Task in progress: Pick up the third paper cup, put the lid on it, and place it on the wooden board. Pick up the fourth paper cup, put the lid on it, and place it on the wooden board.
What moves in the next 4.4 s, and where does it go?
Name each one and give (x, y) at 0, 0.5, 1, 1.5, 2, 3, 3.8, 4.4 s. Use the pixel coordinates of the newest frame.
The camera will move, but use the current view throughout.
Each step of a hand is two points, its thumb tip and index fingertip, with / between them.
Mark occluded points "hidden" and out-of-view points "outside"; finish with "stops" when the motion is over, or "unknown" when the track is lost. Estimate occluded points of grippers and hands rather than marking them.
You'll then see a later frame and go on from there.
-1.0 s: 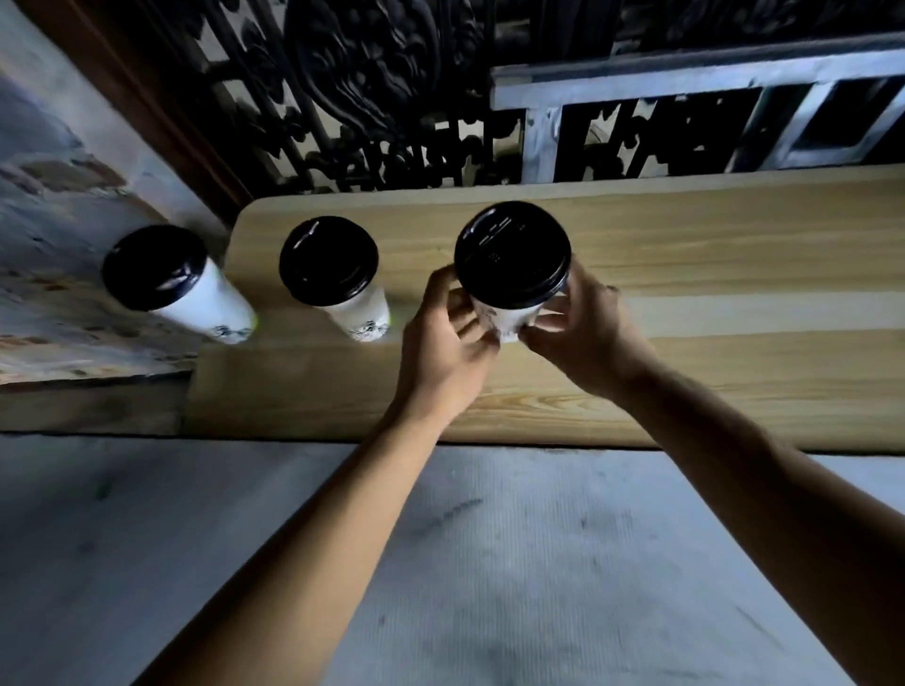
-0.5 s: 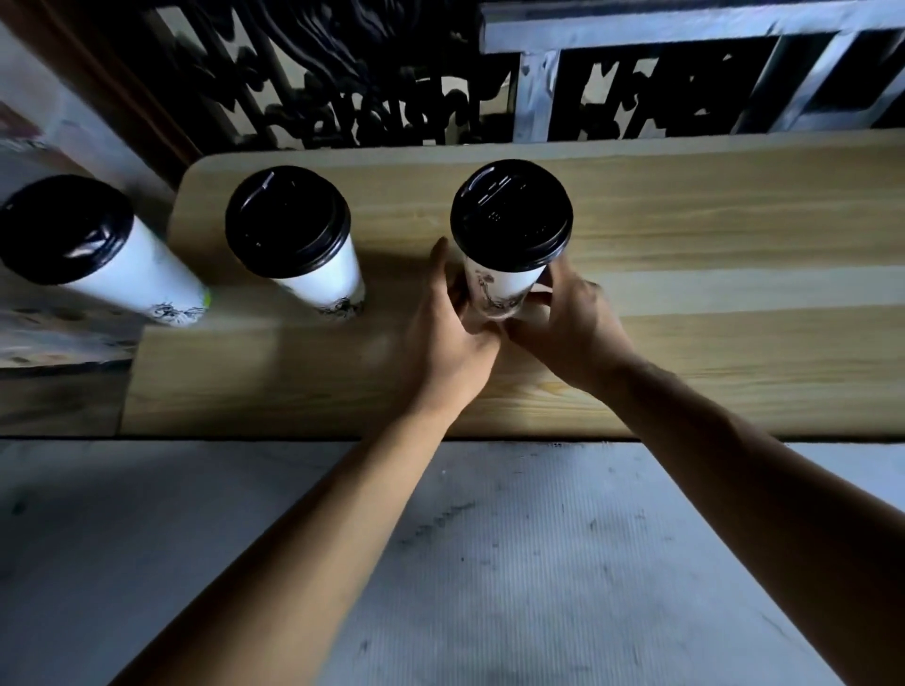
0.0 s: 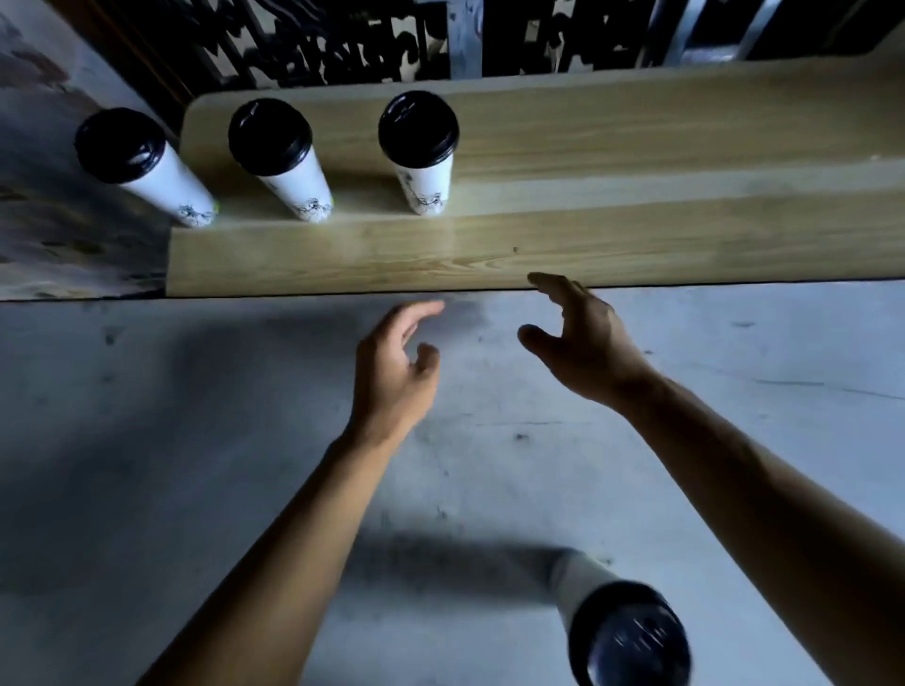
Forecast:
white paper cup with black lid: (615, 622) (615, 622) (627, 625) outside outside outside outside outside
left hand: (421, 354)/(442, 305) (533, 678)/(494, 576) outside/(599, 607) outside outside outside outside outside
right hand: (528, 327)/(538, 273) (692, 623)/(669, 568) (700, 650)/(665, 586) outside/(703, 668) outside/(731, 667) outside/(699, 633) outside/(745, 654) outside/(766, 608)

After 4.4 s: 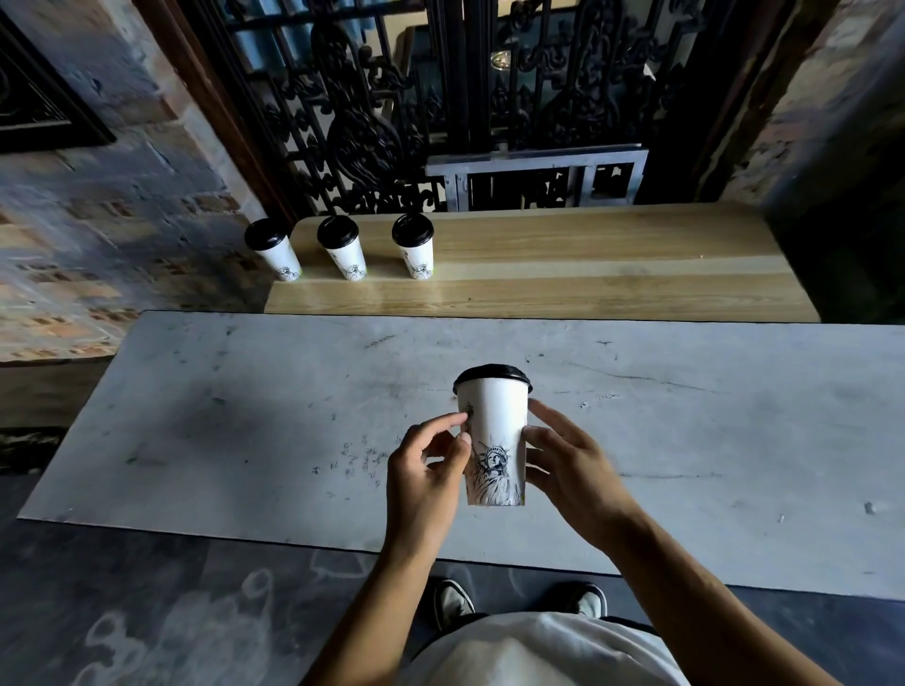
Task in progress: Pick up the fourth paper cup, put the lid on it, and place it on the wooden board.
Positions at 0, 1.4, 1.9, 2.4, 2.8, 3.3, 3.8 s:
white paper cup with black lid: (493, 436) (504, 410) (500, 406) (505, 404) (523, 391) (500, 290) (488, 249)
left hand: (465, 436)/(468, 417) (482, 425)/(473, 403) (477, 423)/(473, 398) (490, 418)/(486, 401) (510, 416)/(508, 392) (489, 324)/(478, 298) (482, 286)/(479, 257)
right hand: (525, 433)/(514, 402) (525, 422)/(517, 389) (522, 428)/(531, 386) (534, 433)/(528, 385) (540, 428)/(533, 396) (508, 315)/(509, 292) (492, 278)/(496, 258)

